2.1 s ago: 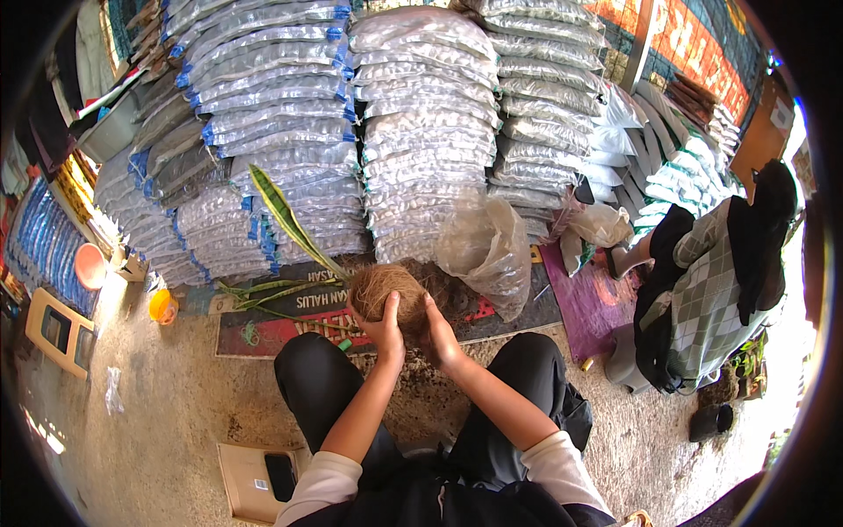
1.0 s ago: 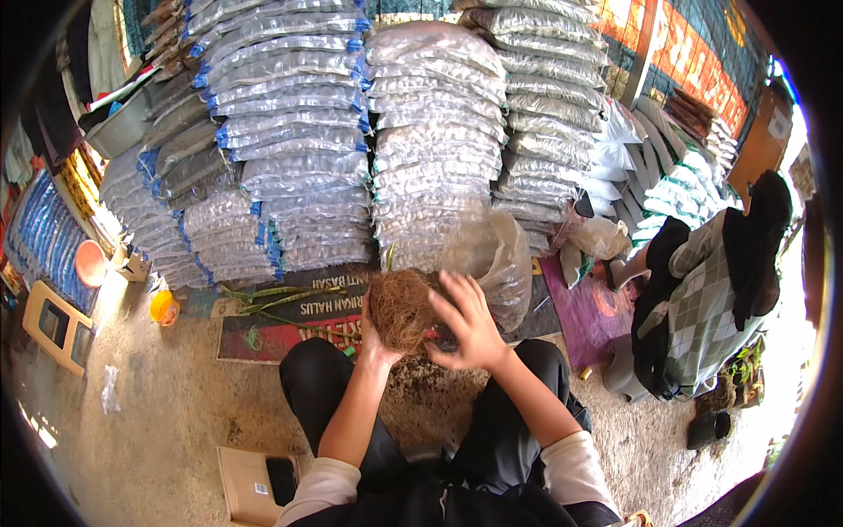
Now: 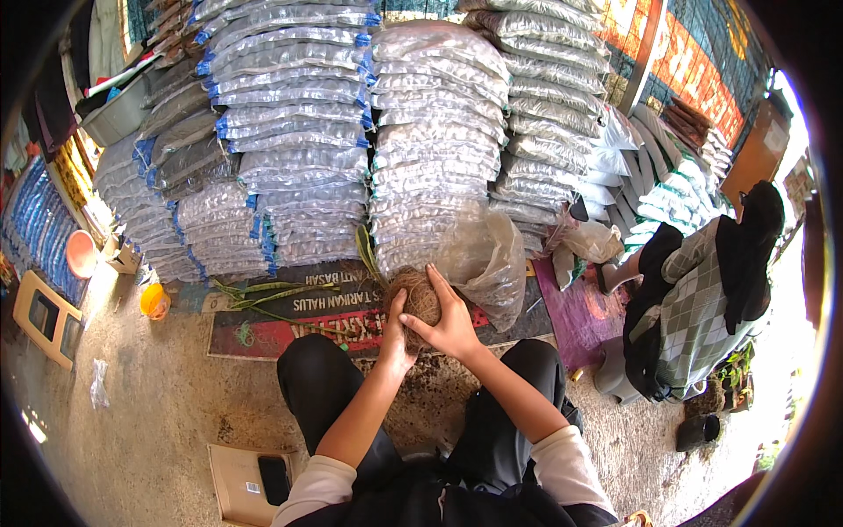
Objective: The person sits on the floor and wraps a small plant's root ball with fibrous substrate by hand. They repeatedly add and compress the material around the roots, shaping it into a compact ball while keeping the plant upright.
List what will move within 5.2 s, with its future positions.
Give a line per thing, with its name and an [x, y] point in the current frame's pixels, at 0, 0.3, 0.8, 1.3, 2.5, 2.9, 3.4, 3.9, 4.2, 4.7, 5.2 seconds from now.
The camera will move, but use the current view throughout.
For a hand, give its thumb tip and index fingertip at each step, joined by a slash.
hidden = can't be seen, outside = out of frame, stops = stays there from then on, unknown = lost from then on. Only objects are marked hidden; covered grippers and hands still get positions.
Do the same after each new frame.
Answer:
snake plant with coconut-fiber root ball: [414, 302] [415, 300] [425, 298] [419, 303] [405, 302] [398, 355] [403, 375] [402, 380] stops
left hand: [400, 291]/[418, 286] [387, 294]/[392, 291] [393, 296]/[385, 278] [381, 302]/[397, 293] [361, 306]/[361, 303] [376, 332]/[366, 329] [384, 377]/[365, 365] [378, 361]/[361, 342] [264, 296]/[251, 287] [271, 346]/[261, 341] [273, 338]/[262, 339]
right hand: [405, 318]/[432, 267] [405, 317]/[422, 273] [427, 303]/[440, 277] [408, 323]/[438, 289] [397, 321]/[412, 289] [390, 374]/[407, 343] [399, 394]/[418, 366] [366, 353]/[380, 321] [341, 321]/[346, 295] [349, 311]/[350, 300] [340, 315]/[340, 308]

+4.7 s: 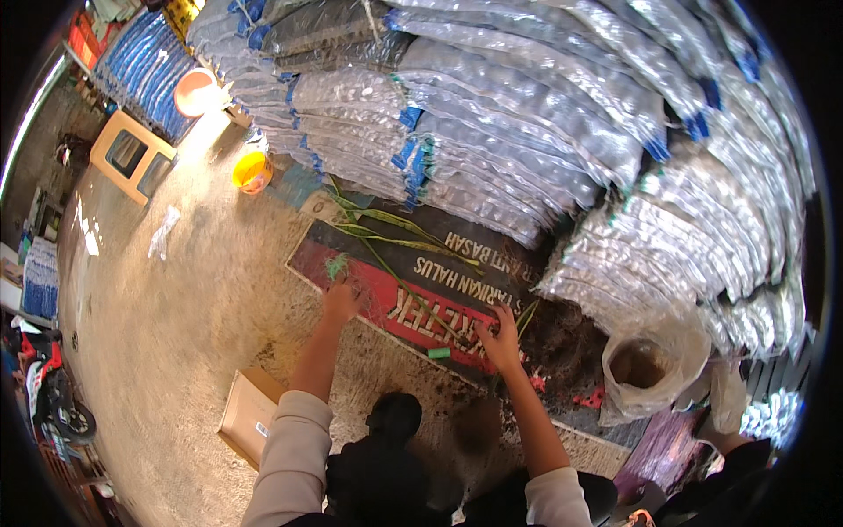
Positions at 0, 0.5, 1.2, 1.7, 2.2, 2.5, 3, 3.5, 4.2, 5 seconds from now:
tangle of green thread: [336, 266] [337, 265] [338, 273] [334, 296] [299, 325] [312, 276] [422, 281] [489, 255] [381, 235] [385, 253]
left hand: [363, 294]/[354, 279] [371, 281]/[357, 275] [333, 247]/[329, 248] [189, 141]/[201, 140] [46, 135]/[74, 118] unknown
right hand: [476, 323]/[487, 306] [464, 316]/[469, 304] [473, 301]/[479, 284] [461, 374]/[463, 345] [353, 334]/[363, 290] [308, 303]/[325, 267] [416, 272]/[430, 254] [494, 255]/[499, 247] [324, 267]/[325, 207] [320, 260]/[308, 207]

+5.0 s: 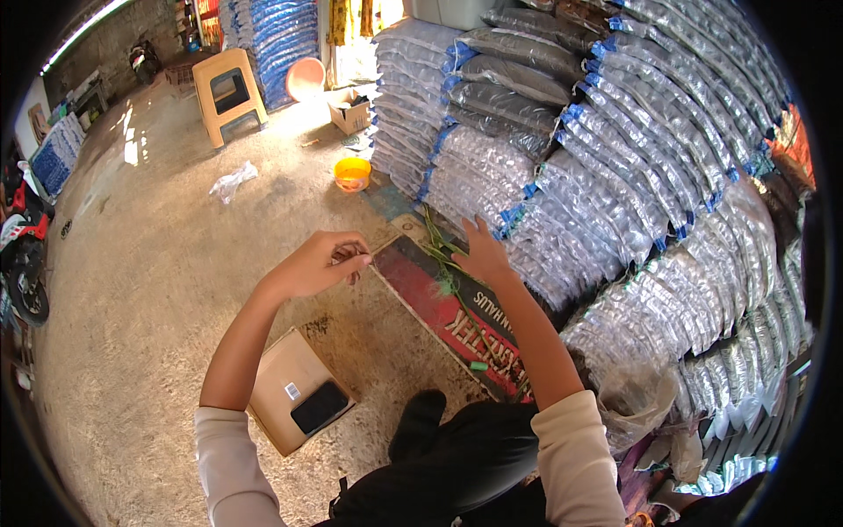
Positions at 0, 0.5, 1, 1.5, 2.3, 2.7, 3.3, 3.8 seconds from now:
snake plant with coconut-fiber root ball: [495, 435] [495, 435] [495, 435] [495, 435] [495, 435] [488, 428] [492, 432] [591, 417]
thin strand of green thread: hidden [440, 251] [651, 351] [648, 446] [555, 429] [589, 446] [595, 442] [649, 436]
left hand: [369, 260]/[366, 266] [414, 241]/[406, 238] [605, 289]/[598, 291] [616, 395]/[611, 390] [531, 412]/[520, 395] [497, 433]/[467, 413] [500, 437]/[475, 421] [582, 414]/[570, 391]
right hand: [457, 254]/[461, 217] [472, 267]/[474, 267] [694, 390]/[690, 394] [668, 485]/[681, 475] [588, 446]/[590, 444] [602, 449]/[604, 448] [606, 446]/[607, 444] [658, 436]/[657, 436]

